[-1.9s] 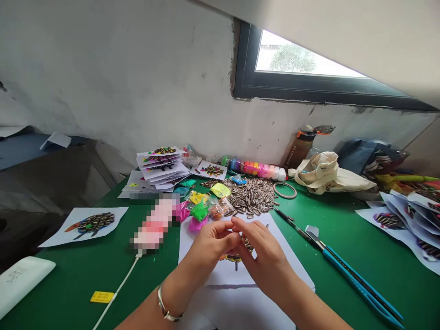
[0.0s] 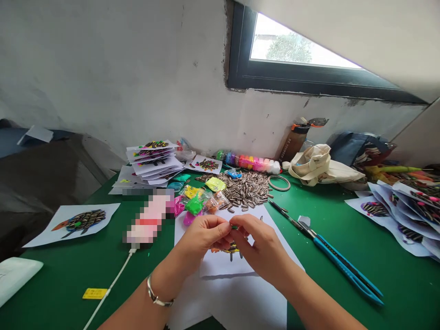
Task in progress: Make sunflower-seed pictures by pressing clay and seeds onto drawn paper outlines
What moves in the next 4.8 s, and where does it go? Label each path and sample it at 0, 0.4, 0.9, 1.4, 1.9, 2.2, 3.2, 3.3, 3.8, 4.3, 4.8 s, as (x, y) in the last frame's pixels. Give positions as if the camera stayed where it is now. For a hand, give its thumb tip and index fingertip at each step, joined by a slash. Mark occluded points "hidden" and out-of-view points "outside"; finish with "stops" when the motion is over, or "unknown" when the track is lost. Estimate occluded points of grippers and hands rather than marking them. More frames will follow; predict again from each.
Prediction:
left hand: (236, 223)/(233, 235) (235, 224)/(233, 234) (235, 227)/(232, 236) (236, 226)/(233, 235) (236, 225)/(232, 235) (236, 230)/(233, 236) (231, 225)/(231, 224) (229, 221)/(227, 225) (226, 218)/(225, 217) (226, 219)/(225, 218) (225, 216)/(221, 222)
right hand: (235, 230)/(230, 232) (234, 231)/(229, 231) (232, 233)/(229, 236) (235, 230)/(230, 235) (233, 231)/(230, 241) (235, 228)/(233, 239) (240, 223)/(232, 228) (241, 223)/(237, 229) (246, 217)/(237, 218) (245, 220)/(235, 221) (244, 224)/(232, 223)

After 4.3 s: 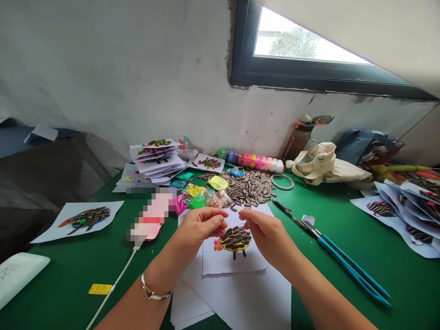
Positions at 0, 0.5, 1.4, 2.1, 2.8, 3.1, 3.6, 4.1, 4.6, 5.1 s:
left hand: (230, 217)/(229, 217) (228, 214)/(225, 221) (226, 210)/(223, 225) stops
right hand: (249, 218)/(238, 219) (247, 223)/(236, 222) (235, 226)/(229, 230) (236, 229)/(233, 236) (236, 229)/(232, 236) (236, 229)/(232, 238) (234, 229)/(232, 237) (237, 232)/(233, 240) (241, 231)/(234, 236) (235, 231)/(231, 239)

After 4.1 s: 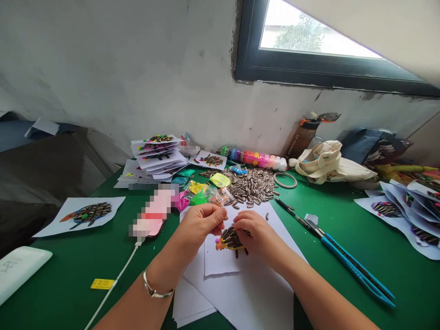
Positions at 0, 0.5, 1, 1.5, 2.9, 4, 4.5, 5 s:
left hand: (230, 210)/(226, 222) (231, 210)/(226, 222) (230, 210)/(225, 223) (230, 210)/(226, 223) (244, 214)/(243, 235) (234, 206)/(237, 216) (226, 202)/(229, 211) (232, 207)/(231, 214)
right hand: (240, 229)/(235, 238) (243, 228)/(236, 234) (238, 229)/(233, 236) (234, 229)/(234, 238) (238, 223)/(235, 222) (256, 208)/(253, 216) (248, 221)/(246, 225) (252, 226)/(248, 232)

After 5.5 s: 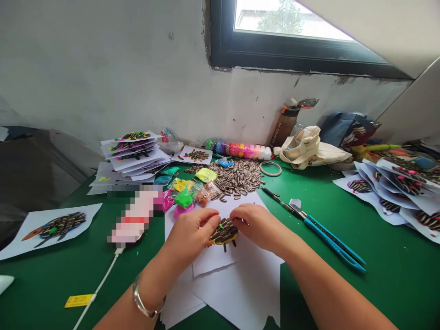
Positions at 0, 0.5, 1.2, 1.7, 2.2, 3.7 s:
left hand: (220, 217)/(223, 220) (226, 230)/(232, 224) (220, 221)/(222, 219) (218, 220)/(220, 220) (213, 217)/(216, 216) (208, 218)/(212, 223)
right hand: (237, 221)/(233, 227) (241, 219)/(232, 222) (243, 223)/(238, 228) (242, 223)/(236, 230) (245, 221)/(236, 227) (241, 214)/(239, 219)

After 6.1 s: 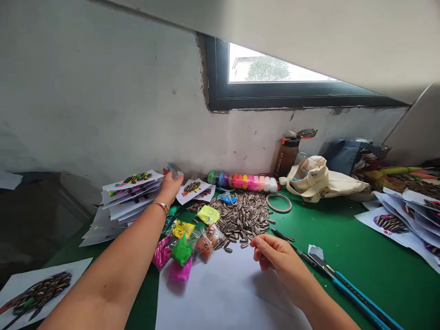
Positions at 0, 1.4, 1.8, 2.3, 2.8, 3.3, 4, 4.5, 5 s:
blank white paper sheet: (235, 304) (235, 304) (235, 304) (235, 304) outside (256, 310) (259, 311) (255, 304) (257, 311)
left hand: (183, 175)/(176, 170) (192, 254)/(191, 239) (191, 264)/(192, 236) (228, 324)/(235, 301) (225, 320)/(231, 296) outside/(253, 322) outside outside outside
right hand: (253, 237)/(251, 249) (246, 263)/(245, 273) (250, 291)/(250, 284) (254, 303)/(246, 288) (258, 289)/(236, 262) (294, 308)/(269, 280) (280, 297)/(279, 312) (268, 252)/(264, 252) (252, 236)/(248, 238)

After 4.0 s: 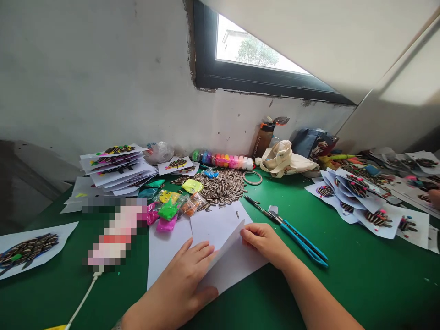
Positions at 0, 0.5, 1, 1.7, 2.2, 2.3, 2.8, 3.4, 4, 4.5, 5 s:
blank white paper sheet: (228, 249) (226, 247) (227, 251) (219, 236) (220, 239) (220, 239) (218, 240) (218, 241) (222, 243) (221, 240) (218, 247)
left hand: (208, 288)/(224, 256) (185, 280)/(212, 267) (191, 284)/(212, 275) (199, 247)/(199, 222) (218, 269)/(229, 251) (217, 270)/(228, 251) (222, 276)/(230, 252) (223, 278)/(232, 252) (223, 280)/(230, 252) (209, 257)/(210, 230) (199, 236)/(196, 223)
right hand: (243, 235)/(241, 244) (239, 211)/(235, 212) (227, 201)/(224, 204) (240, 235)/(236, 223) (243, 242)/(236, 240) (243, 243)/(237, 243) (243, 249)/(239, 252) (244, 244)/(244, 252) (242, 226)/(239, 228) (235, 218)/(233, 226) (234, 216)/(232, 221)

